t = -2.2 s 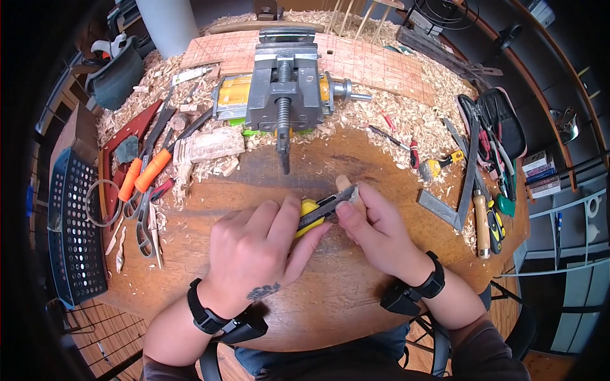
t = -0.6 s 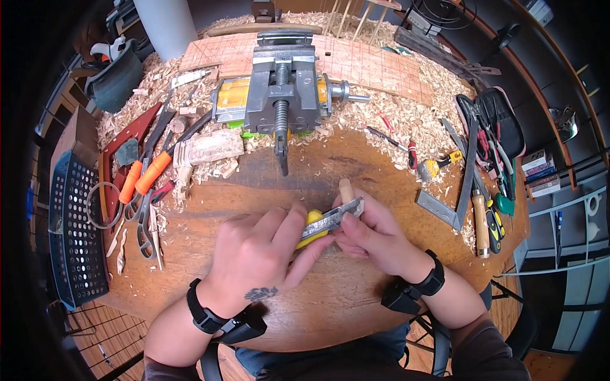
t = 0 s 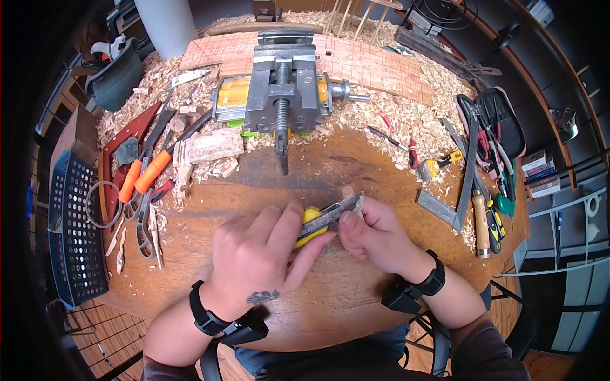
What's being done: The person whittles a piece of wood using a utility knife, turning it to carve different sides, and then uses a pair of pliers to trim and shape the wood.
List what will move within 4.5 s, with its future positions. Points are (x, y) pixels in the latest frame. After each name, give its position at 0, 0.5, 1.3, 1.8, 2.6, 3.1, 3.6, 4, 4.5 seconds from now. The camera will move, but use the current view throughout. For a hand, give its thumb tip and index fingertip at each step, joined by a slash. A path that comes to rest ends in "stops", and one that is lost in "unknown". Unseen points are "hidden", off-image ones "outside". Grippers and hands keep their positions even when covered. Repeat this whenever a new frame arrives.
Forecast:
yellow utility knife: (315, 224) (295, 206) (316, 223) (313, 220) (309, 215) (314, 221) (310, 217) (307, 213) (314, 221)
small carved wood piece: (350, 196) (351, 194) (342, 193) (345, 193) (346, 208) (338, 194) (342, 194) (344, 206) (341, 192)
left hand: (319, 237)/(298, 209) (307, 219)/(284, 201) (318, 239)/(300, 216) (317, 234)/(297, 211) (318, 228)/(294, 217) (321, 233)/(300, 211) (312, 231)/(293, 209) (317, 226)/(293, 208) (318, 237)/(296, 215)
right hand: (339, 213)/(342, 235) (348, 202)/(327, 206) (344, 208)/(322, 203) (335, 210)/(335, 207) (355, 194)/(324, 202) (344, 206)/(326, 210) (344, 203)/(327, 225) (352, 192)/(326, 209) (354, 202)/(319, 182)

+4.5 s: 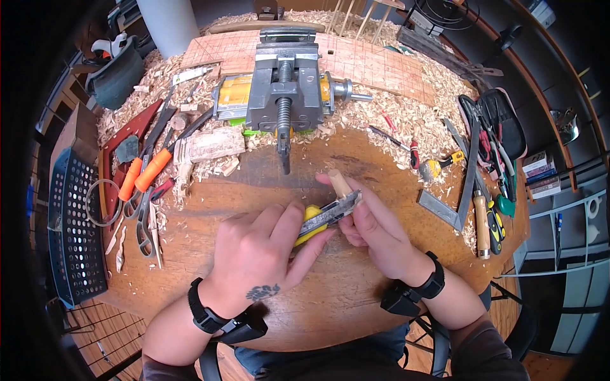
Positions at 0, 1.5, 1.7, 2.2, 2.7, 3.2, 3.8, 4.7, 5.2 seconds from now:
yellow utility knife: (315, 221) (303, 205) (311, 212) (314, 216) (315, 218) (300, 206) (314, 219) stops
small carved wood piece: (343, 191) (352, 206) (351, 211) (343, 192) (345, 193) (349, 203) (347, 191) stops
left hand: (319, 236)/(298, 214) (311, 221)/(287, 202) (316, 230)/(296, 205) (317, 233)/(297, 205) (320, 232)/(297, 205) (305, 219)/(283, 201) (320, 234)/(297, 213) (320, 232)/(295, 210) (320, 229)/(296, 206)
right hand: (356, 202)/(321, 181) (366, 190)/(326, 204) (365, 194)/(329, 202) (344, 204)/(329, 205) (343, 203)/(334, 222) (355, 194)/(332, 218) (354, 201)/(331, 209) (349, 203)/(333, 211) (341, 201)/(336, 215)

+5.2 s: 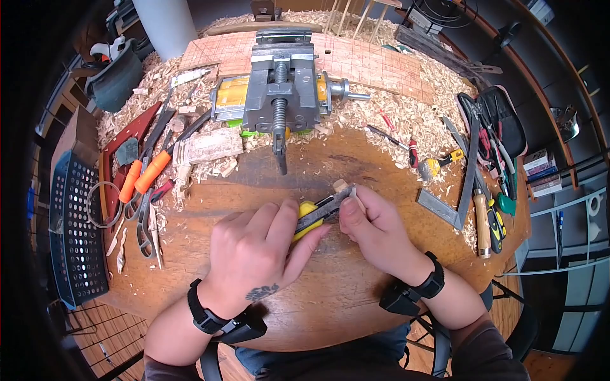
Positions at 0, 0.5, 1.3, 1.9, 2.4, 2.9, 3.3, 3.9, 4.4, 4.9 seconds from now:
yellow utility knife: (311, 216) (306, 213) (310, 216) (312, 218) (313, 218) (314, 215) (313, 217) (312, 216) (297, 204) (307, 200)
small carved wood piece: (342, 190) (344, 199) (342, 188) (346, 187) (346, 186) (352, 181) (355, 187) (362, 191) (351, 200) (348, 210)
left hand: (318, 229)/(293, 206) (314, 224)/(288, 204) (318, 230)/(292, 206) (319, 233)/(293, 206) (320, 233)/(295, 208) (322, 226)/(298, 203) (322, 229)/(296, 202) (323, 227)/(296, 201) (306, 218)/(287, 190) (307, 217)/(299, 171)
right hand: (338, 201)/(334, 215) (346, 197)/(333, 218) (348, 202)/(327, 206) (348, 204)/(330, 205) (348, 201)/(332, 214) (356, 195)/(332, 206) (354, 198)/(336, 208) (355, 198)/(340, 211) (355, 192)/(328, 194) (352, 200)/(331, 184)

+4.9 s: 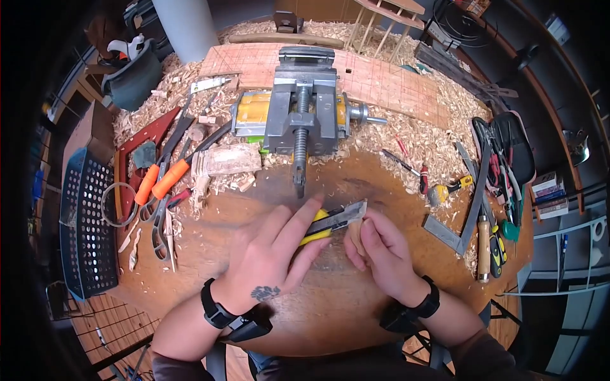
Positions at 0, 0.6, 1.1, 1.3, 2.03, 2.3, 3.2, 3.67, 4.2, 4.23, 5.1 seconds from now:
yellow utility knife: (321, 225) (330, 241) (332, 241) (333, 246) (334, 245) (332, 242) (333, 243) (330, 240) (334, 246) (334, 245) (320, 229)
small carved wood piece: (357, 235) (362, 216) (363, 217) (362, 219) (363, 219) (366, 218) (365, 216) (363, 237) (362, 224) stops
left hand: (319, 240)/(316, 198) (327, 255)/(330, 214) (326, 256)/(331, 215) (327, 259)/(333, 218) (326, 260)/(330, 219) (326, 256)/(329, 215) (322, 256)/(327, 218) (324, 252)/(323, 211) (324, 260)/(326, 223) (324, 260)/(326, 223) (318, 244)/(310, 204)
right hand: (362, 227)/(344, 208) (349, 244)/(346, 199) (351, 243)/(345, 214) (352, 242)/(351, 217) (352, 246)/(350, 227) (352, 243)/(341, 229) (348, 242)/(347, 223) (342, 250)/(340, 225) (348, 248)/(339, 234) (347, 248)/(339, 234) (358, 230)/(339, 230)

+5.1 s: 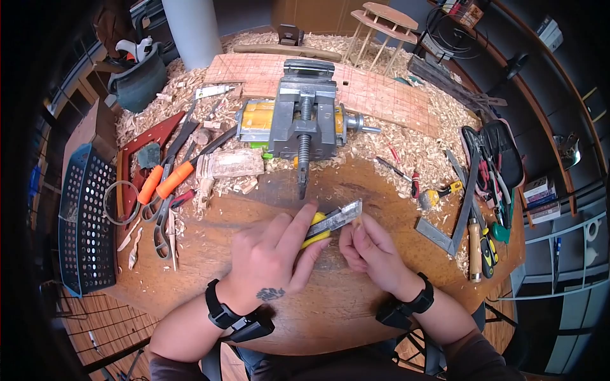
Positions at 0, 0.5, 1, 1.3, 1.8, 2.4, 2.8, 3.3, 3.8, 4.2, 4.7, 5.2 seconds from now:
yellow utility knife: (320, 227) (321, 227) (330, 238) (330, 239) (332, 239) (333, 242) (331, 242) (331, 241) (331, 242) (331, 243) (332, 243) (330, 238)
left hand: (318, 241)/(312, 203) (318, 243)/(313, 208) (324, 252)/(322, 218) (325, 254)/(325, 216) (324, 255)/(325, 213) (326, 256)/(326, 215) (326, 257)/(328, 215) (325, 256)/(327, 215) (322, 256)/(324, 216) (325, 257)/(326, 216) (324, 257)/(325, 216) (324, 253)/(324, 210)
right hand: (355, 227)/(337, 229) (360, 233)/(334, 212) (347, 234)/(334, 208) (347, 236)/(337, 210) (348, 239)/(344, 224) (348, 241)/(345, 229) (349, 239)/(341, 225) (349, 236)/(341, 222) (347, 239)/(343, 228) (355, 241)/(341, 229) (353, 242)/(337, 231) (350, 233)/(340, 229)

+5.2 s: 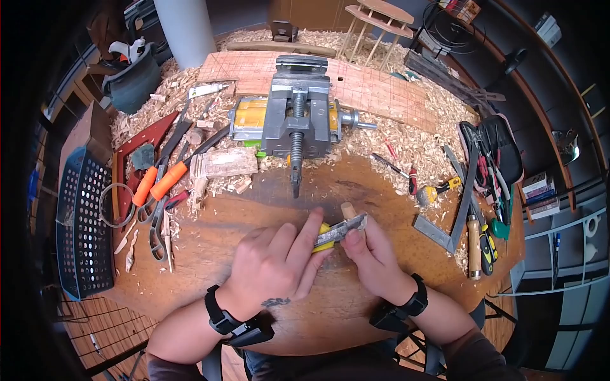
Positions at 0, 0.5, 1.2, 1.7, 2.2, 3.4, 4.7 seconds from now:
yellow utility knife: (325, 237) (326, 237) (309, 223) (307, 222) (309, 223) (322, 235) (323, 239)
left hand: (320, 253)/(318, 209) (320, 253)/(319, 212) (311, 236)/(299, 199) (311, 236)/(300, 201) (309, 238)/(301, 204) (318, 249)/(314, 213) (317, 253)/(317, 211)
right hand: (345, 232)/(336, 228) (346, 232)/(345, 219) (350, 227)/(346, 212) (357, 221)/(337, 210) (367, 211)/(337, 220) (355, 231)/(337, 207) (345, 236)/(336, 225)

